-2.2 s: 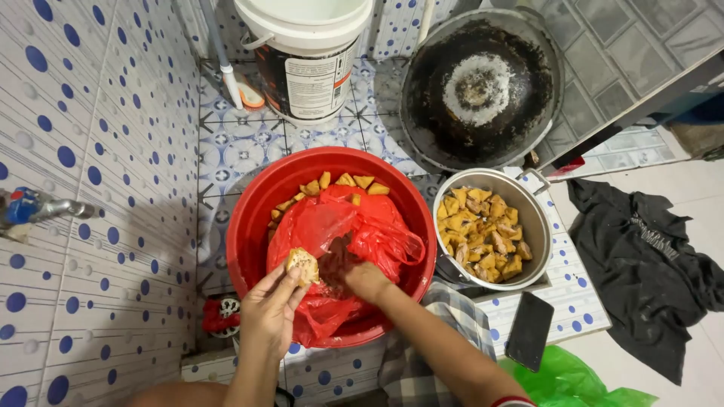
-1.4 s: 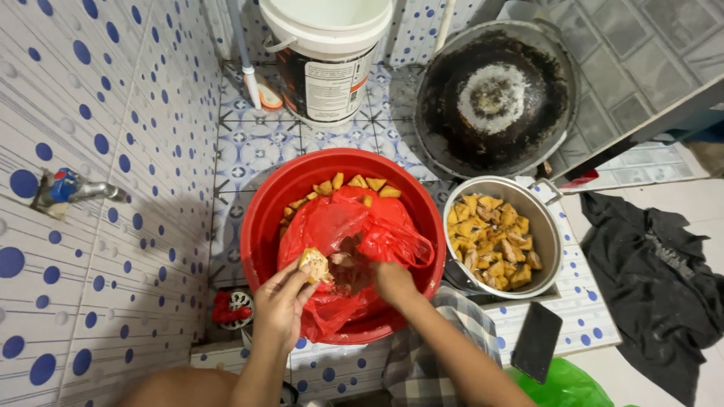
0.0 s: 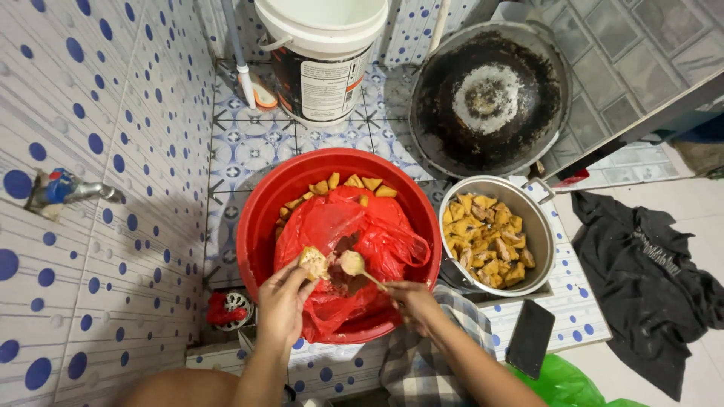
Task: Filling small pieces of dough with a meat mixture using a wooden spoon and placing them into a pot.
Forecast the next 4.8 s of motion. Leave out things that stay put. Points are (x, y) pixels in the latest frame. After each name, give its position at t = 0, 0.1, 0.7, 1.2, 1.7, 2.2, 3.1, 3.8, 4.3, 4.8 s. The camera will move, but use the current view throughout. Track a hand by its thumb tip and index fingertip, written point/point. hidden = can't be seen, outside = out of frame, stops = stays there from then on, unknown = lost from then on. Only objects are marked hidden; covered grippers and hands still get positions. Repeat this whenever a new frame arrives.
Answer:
gold-coloured spoon: (362, 271) (372, 267) (371, 296) (394, 302) (390, 300) (405, 281) (402, 274) (386, 290) (491, 209) (453, 236)
golden fried dough piece: (313, 265) (319, 266) (344, 288) (342, 279) (356, 278) (370, 303) (385, 319) (396, 329) (487, 233) hidden
left hand: (304, 269)/(306, 257) (308, 271)/(314, 262) (325, 285)/(338, 282) (325, 283)/(337, 277) (352, 295)/(349, 265) (361, 309)/(369, 290) (369, 310)/(384, 312) (375, 314)/(392, 322) (353, 302)/(363, 303) (354, 261)/(355, 259)
right hand: (391, 288)/(381, 286) (402, 294)/(394, 287) (399, 338)/(387, 312) (429, 347)/(419, 322) (438, 329)/(421, 321) (446, 319)/(431, 299) (410, 333)/(407, 293) (406, 341)/(402, 316) (484, 234)/(499, 226) (441, 264)/(449, 261)

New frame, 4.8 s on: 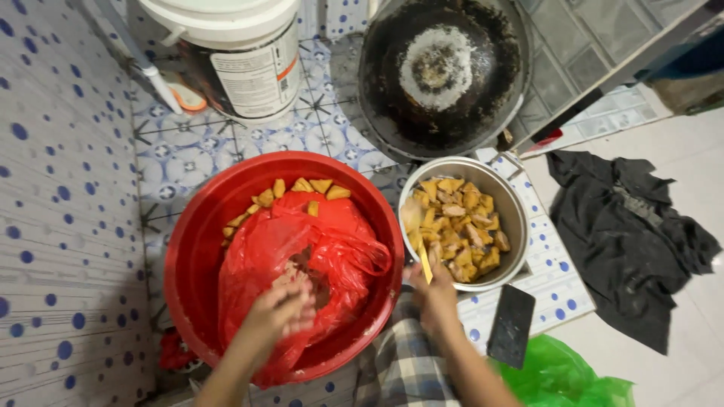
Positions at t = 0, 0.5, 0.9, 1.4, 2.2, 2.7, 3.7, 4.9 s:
gold-coloured spoon: (419, 240) (413, 251) (409, 250) (364, 265) (347, 264) (336, 258) hidden (323, 303)
golden fried dough piece: (313, 208) (318, 210) (327, 232) (333, 324) (320, 333) (307, 333) (261, 309) (259, 307)
left hand: (304, 296)/(309, 287) (324, 218)/(309, 215) (324, 248)/(319, 224) (321, 330)/(327, 308) (305, 344)/(311, 321) (294, 337)/(300, 308) (249, 317)/(252, 300) (244, 316)/(248, 300)
right hand: (408, 274)/(418, 269) (393, 288)/(405, 290) (389, 286)/(403, 290) (341, 329)/(365, 331) (337, 339)/(352, 335) (330, 335)/(347, 329) (300, 297)/(307, 287) (357, 311)/(346, 309)

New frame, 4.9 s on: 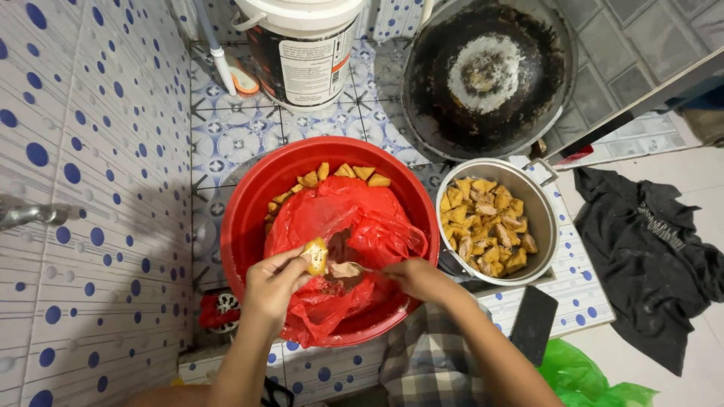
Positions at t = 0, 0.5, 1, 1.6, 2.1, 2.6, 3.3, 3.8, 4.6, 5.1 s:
gold-coloured spoon: (362, 269) (375, 270) (376, 283) (391, 283) (387, 300) (392, 284) (398, 283) (391, 276) (505, 234) (473, 247)
golden fried dough piece: (316, 257) (336, 266) (340, 275) (344, 259) (356, 269) (361, 295) (369, 300) (389, 321) (507, 257) hidden
left hand: (305, 261)/(305, 251) (324, 269)/(333, 265) (322, 272)/(332, 271) (333, 269)/(334, 250) (345, 278)/(349, 261) (355, 289)/(364, 270) (362, 298)/(372, 286) (376, 315)/(382, 310) (354, 288)/(366, 287) (354, 275)/(361, 272)
right hand: (393, 279)/(382, 277) (403, 306)/(395, 283) (409, 326)/(392, 295) (427, 312)/(409, 304) (427, 319)/(409, 318) (433, 309)/(414, 303) (437, 316)/(418, 301) (399, 343)/(393, 300) (506, 262)/(516, 250) (461, 281)/(462, 278)

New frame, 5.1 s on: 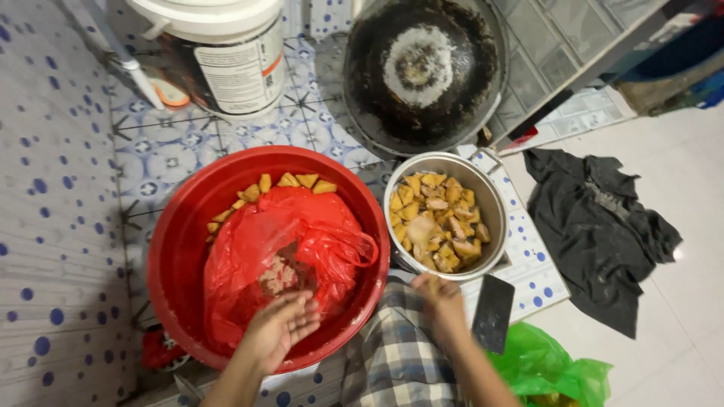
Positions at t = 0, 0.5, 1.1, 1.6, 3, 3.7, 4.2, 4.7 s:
gold-coloured spoon: (425, 251) (400, 257) (403, 256) (379, 258) (352, 278) (355, 268) (296, 285) (297, 287)
golden fried dough piece: (325, 187) (325, 187) (335, 188) (292, 301) (318, 337) (321, 344) (237, 314) (235, 313)
left hand: (301, 302)/(311, 295) (304, 206)/(299, 195) (333, 194)/(329, 181) (288, 312)/(288, 281) (318, 344)/(306, 326) (311, 350)/(313, 342) (228, 329)/(228, 308) (225, 334)/(231, 313)
right hand: (417, 288)/(418, 285) (385, 294)/(394, 295) (384, 293)/(396, 293) (362, 297)/(383, 302) (331, 345)/(345, 347) (342, 336)/(356, 334) (321, 303)/(320, 299) (286, 288)/(297, 269)

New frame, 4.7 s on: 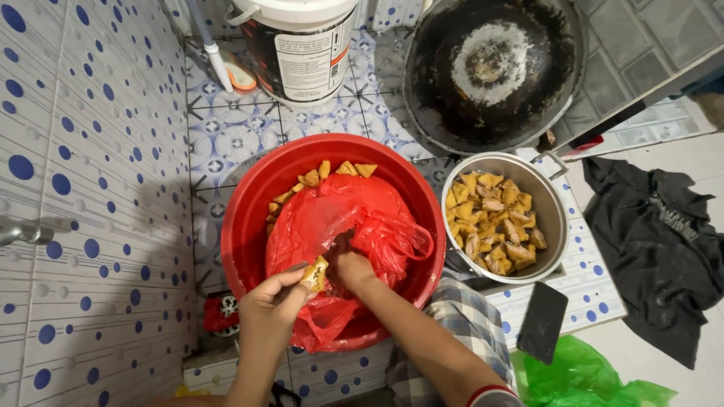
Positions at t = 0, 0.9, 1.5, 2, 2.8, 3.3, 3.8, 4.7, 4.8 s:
gold-coloured spoon: (353, 264) (351, 268) (382, 286) (381, 283) (392, 304) (390, 298) (393, 308) (410, 269) (407, 274)
golden fried dough piece: (315, 274) (307, 267) (330, 276) (337, 283) (336, 275) (346, 278) (347, 278) (365, 298) (365, 296)
left hand: (304, 291)/(309, 273) (298, 279)/(298, 264) (319, 283)/(323, 272) (325, 290)/(329, 279) (324, 286)/(334, 283) (341, 295)/(340, 270) (339, 292)/(336, 273) (354, 306)/(363, 288) (350, 303)/(359, 286)
right hand: (334, 267)/(345, 251) (371, 269)/(370, 278) (421, 309)/(405, 306) (422, 333)/(403, 303) (437, 344)/(414, 317) (427, 323)/(410, 315) (432, 333)/(416, 323) (447, 314)/(434, 289) (444, 315)/(435, 295)

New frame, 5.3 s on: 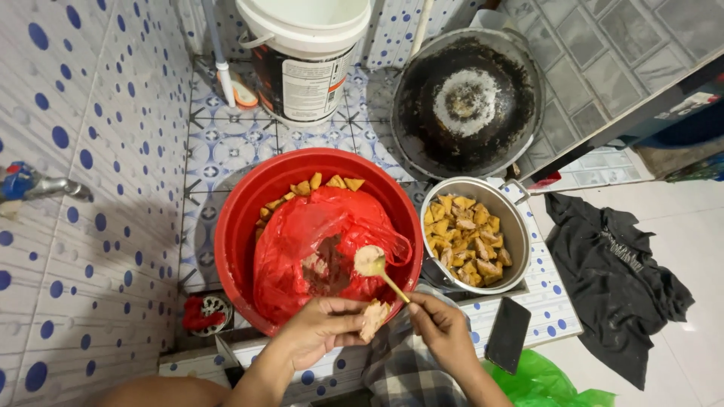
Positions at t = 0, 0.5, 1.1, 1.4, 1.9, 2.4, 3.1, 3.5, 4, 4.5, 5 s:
gold-coloured spoon: (386, 278) (377, 291) (486, 237) (486, 238) (430, 268) (439, 265) (433, 262) (434, 257) (421, 273) (400, 294) (392, 296)
golden fried dough piece: (374, 320) (385, 331) (477, 258) (477, 255) hidden hidden hidden hidden hidden hidden hidden
golden fried dough piece: (302, 188) (302, 188) (302, 188) (302, 188) (302, 188) (304, 186) (309, 184) (358, 268) (359, 303) (381, 319) (377, 318)
left hand: (362, 320)/(371, 312) (370, 326)/(379, 328) (348, 299)/(359, 301) (348, 297)/(357, 300) (339, 262)/(341, 257) (301, 189)/(296, 186) (300, 194)/(299, 182) (351, 271)/(357, 256) (352, 310)/(355, 288) (373, 324)/(376, 305) (374, 340)/(372, 314)
right hand: (412, 309)/(401, 297) (391, 345)/(387, 317) (474, 262)/(490, 254) (471, 253)/(489, 255) (409, 298)/(420, 301) (416, 292)/(425, 294) (410, 288)/(420, 290) (411, 286)/(420, 288) (401, 307)/(405, 296) (385, 329)/(384, 323) (380, 331)/(380, 327)

